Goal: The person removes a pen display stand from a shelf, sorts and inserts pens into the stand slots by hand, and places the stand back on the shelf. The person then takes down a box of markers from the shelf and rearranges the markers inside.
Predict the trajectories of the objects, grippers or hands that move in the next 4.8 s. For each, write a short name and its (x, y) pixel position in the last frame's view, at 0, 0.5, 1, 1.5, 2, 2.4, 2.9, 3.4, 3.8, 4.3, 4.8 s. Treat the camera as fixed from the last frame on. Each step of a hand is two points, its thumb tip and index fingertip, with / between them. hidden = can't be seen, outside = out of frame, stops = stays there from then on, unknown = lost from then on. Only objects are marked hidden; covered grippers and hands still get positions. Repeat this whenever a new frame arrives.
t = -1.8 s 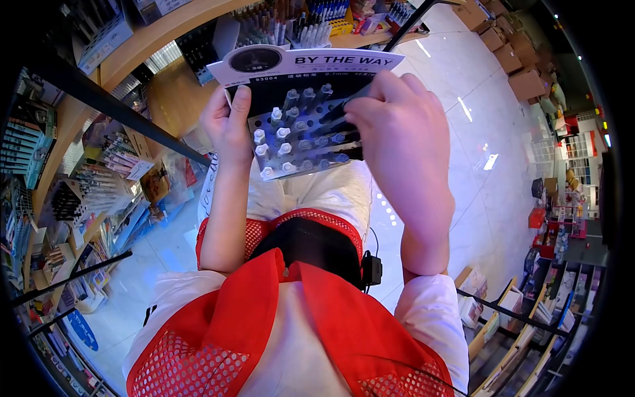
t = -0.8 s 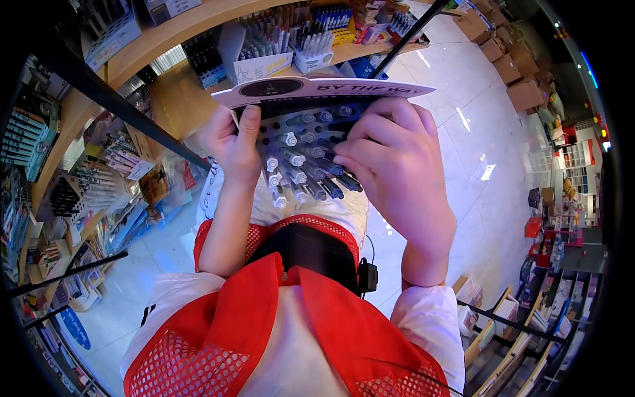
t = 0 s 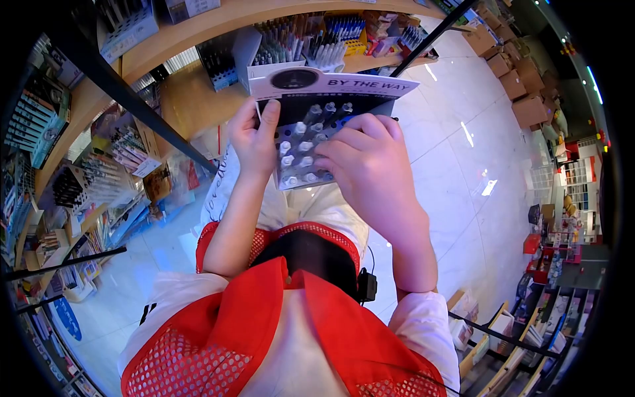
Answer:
BY THE WAY pen display stand: (327, 127) (325, 127) (326, 134) (312, 124) (313, 130) (309, 126) (314, 131) (313, 135) (322, 140) (332, 148) (338, 158)
gray pen: hidden (320, 149) (348, 153) (353, 161) (314, 166) hidden hidden hidden hidden hidden hidden
gray pen: (341, 112) (339, 115) (338, 117) (321, 104) (324, 107) (320, 107) (327, 110) (327, 110) (336, 116) (352, 129) (361, 140)
gray pen: (326, 113) (324, 116) (324, 119) (304, 107) (306, 111) (302, 110) (307, 115) (309, 116) (322, 120) (336, 130) (347, 141)
gray pen: (312, 115) (309, 118) (312, 121) (289, 112) (290, 116) (287, 115) (291, 119) (294, 118) hidden hidden hidden
left hand: (275, 100)/(277, 92) (268, 100)/(271, 93) (277, 106)/(276, 99) (248, 101)/(247, 93) (248, 103)/(247, 94) (242, 101)/(242, 92) (242, 106)/(241, 95) (248, 108)/(247, 102) (271, 110)/(268, 106) (282, 114)/(278, 110) (293, 119)/(294, 116)
right hand: (326, 165)/(328, 156) (321, 162)/(326, 150) (356, 148)/(374, 142) (371, 179)/(382, 160) (327, 180)/(331, 163) (320, 187)/(320, 173) (317, 183)/(313, 168) (330, 164)/(330, 150) (326, 168)/(317, 157) (339, 185)/(334, 159) (346, 199)/(342, 170)

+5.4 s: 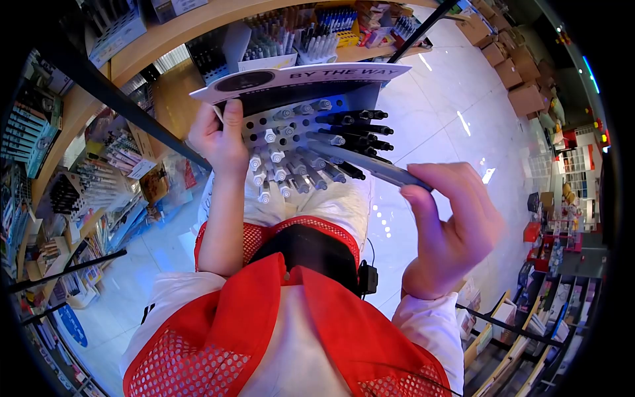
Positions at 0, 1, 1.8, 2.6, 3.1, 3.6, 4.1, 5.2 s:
BY THE WAY pen display stand: (306, 124) (308, 133) (318, 134) (306, 122) (314, 129) (316, 132) hidden (318, 139)
gray pen: (369, 164) (306, 143) hidden hidden hidden hidden hidden hidden
gray pen: (317, 106) (325, 111) (333, 108) (319, 107) (327, 110) hidden hidden (341, 116)
gray pen: (300, 110) (308, 115) (315, 112) (300, 111) (308, 113) hidden hidden (318, 126)
gray pen: (283, 115) (290, 119) (298, 116) (285, 113) hidden hidden hidden (304, 128)
left hand: (233, 98)/(232, 86) (241, 100)/(240, 92) (256, 104)/(251, 97) (239, 97)/(240, 84) (251, 100)/(249, 90) (251, 103)/(249, 92) unknown
right hand: (398, 186)/(419, 172) (320, 145)/(332, 133) (333, 154)/(335, 138) (338, 170)/(330, 155) (335, 175)/(327, 160) (324, 164)/(317, 153) (319, 164)/(314, 153) (352, 123)/(362, 113)

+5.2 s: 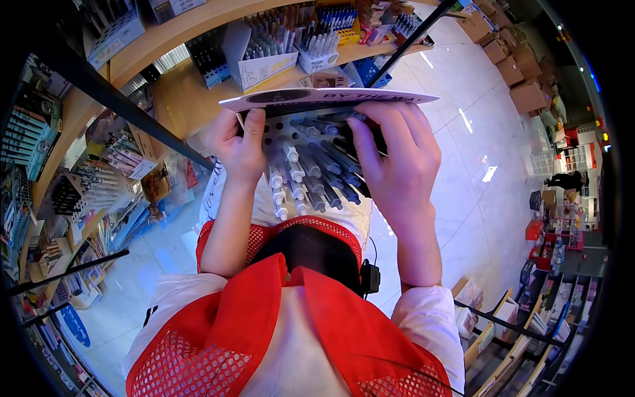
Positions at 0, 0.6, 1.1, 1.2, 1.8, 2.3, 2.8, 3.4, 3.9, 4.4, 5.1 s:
BY THE WAY pen display stand: (319, 140) (315, 126) (309, 125) (308, 125) (306, 124) (318, 127) (322, 135) (315, 124) (311, 125) (309, 125) (306, 124)
gray pen: (342, 117) (354, 135) (328, 133) (325, 132) hidden hidden hidden hidden hidden hidden hidden
gray pen: (319, 126) (310, 117) (308, 117) (307, 117) (304, 106) (313, 111) (314, 117) (342, 119) (313, 128) hidden hidden
gray pen: (305, 129) (294, 120) (291, 118) (290, 118) (285, 110) (294, 114) (293, 114) (293, 114) (287, 114) (286, 114) hidden
left hand: (257, 109)/(258, 98) (249, 98)/(249, 86) (244, 98)/(244, 87) (242, 101)/(243, 88) (237, 103)/(238, 90) (244, 108)/(244, 95) (255, 105)/(255, 93) (247, 98)/(248, 88) (244, 101)/(244, 91) (240, 103)/(242, 92) (235, 100)/(236, 91)
right hand: (354, 124)/(364, 114) (370, 137)/(384, 130) (344, 132)/(355, 128) (342, 128)/(354, 124) (326, 137)/(332, 131) (342, 123)/(347, 116) (320, 130)/(329, 120) (347, 117)/(364, 109) (329, 135)/(332, 122) (315, 146)/(320, 130) (319, 138)/(325, 127)

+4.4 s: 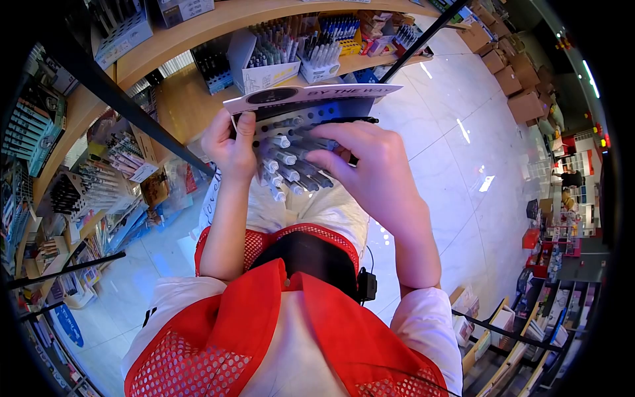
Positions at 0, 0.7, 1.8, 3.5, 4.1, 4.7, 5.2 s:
gray pen: (291, 123) hidden (305, 125) (300, 139) (299, 137) hidden hidden
right hand: (319, 155)/(324, 140) (323, 148)/(329, 138) (316, 146)/(317, 125) (306, 152)/(324, 148) (310, 146)/(318, 139) (318, 147)/(307, 138) (387, 143)/(373, 129)

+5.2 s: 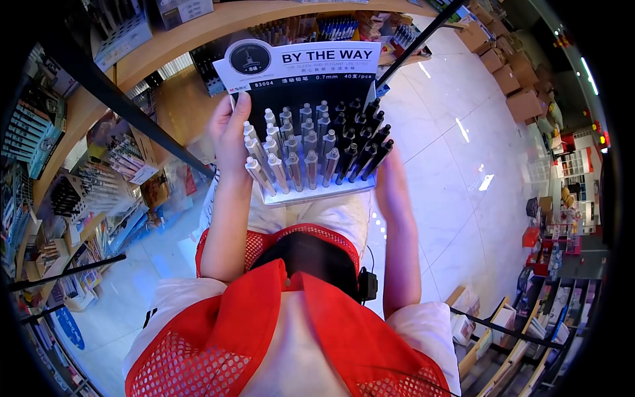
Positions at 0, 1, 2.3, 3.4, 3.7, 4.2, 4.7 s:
BY THE WAY pen display stand: (310, 127) (380, 126) (387, 167) (375, 150) (373, 149) (373, 148) (379, 150)
white pen: hidden (346, 159) (367, 192) (373, 200) (373, 197) (356, 185) hidden
left hand: (242, 93)/(255, 88) (326, 228)/(300, 125) (337, 212)/(323, 168) (328, 205)/(313, 159) stops
right hand: (387, 142)/(373, 129) (432, 174)/(411, 159) (380, 185)/(395, 177) (376, 203)/(388, 192) (381, 197)/(390, 190) (367, 177)/(375, 173) (351, 178)/(372, 172)

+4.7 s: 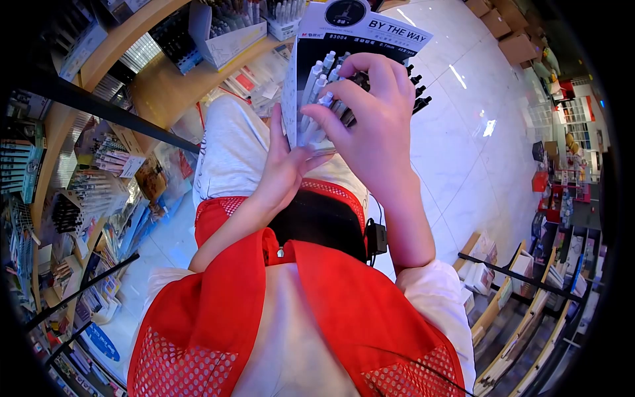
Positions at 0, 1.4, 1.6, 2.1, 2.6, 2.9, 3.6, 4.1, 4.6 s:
BY THE WAY pen display stand: (355, 81) (359, 82) (358, 80) (350, 81) (363, 89) (344, 81) (346, 105) (339, 84) (326, 82)
white pen: hidden hidden hidden (314, 87) (307, 90) (343, 39) (340, 123) (297, 117) (288, 110)
left hand: (309, 150)/(282, 105) (311, 150)/(287, 99) (311, 150)/(286, 101) (307, 148)/(277, 99) (310, 148)/(297, 107) (302, 143)/(295, 106) (305, 146)/(286, 104) (297, 139)/(281, 100) (288, 136)/(272, 99)
right hand: (318, 108)/(339, 95) (352, 87)/(354, 78) (349, 85)/(352, 75) (336, 99)/(326, 85) (348, 79)/(339, 71) (412, 36)/(414, 34) (364, 130)/(394, 113) (313, 123)/(322, 114) (305, 106)/(310, 99)

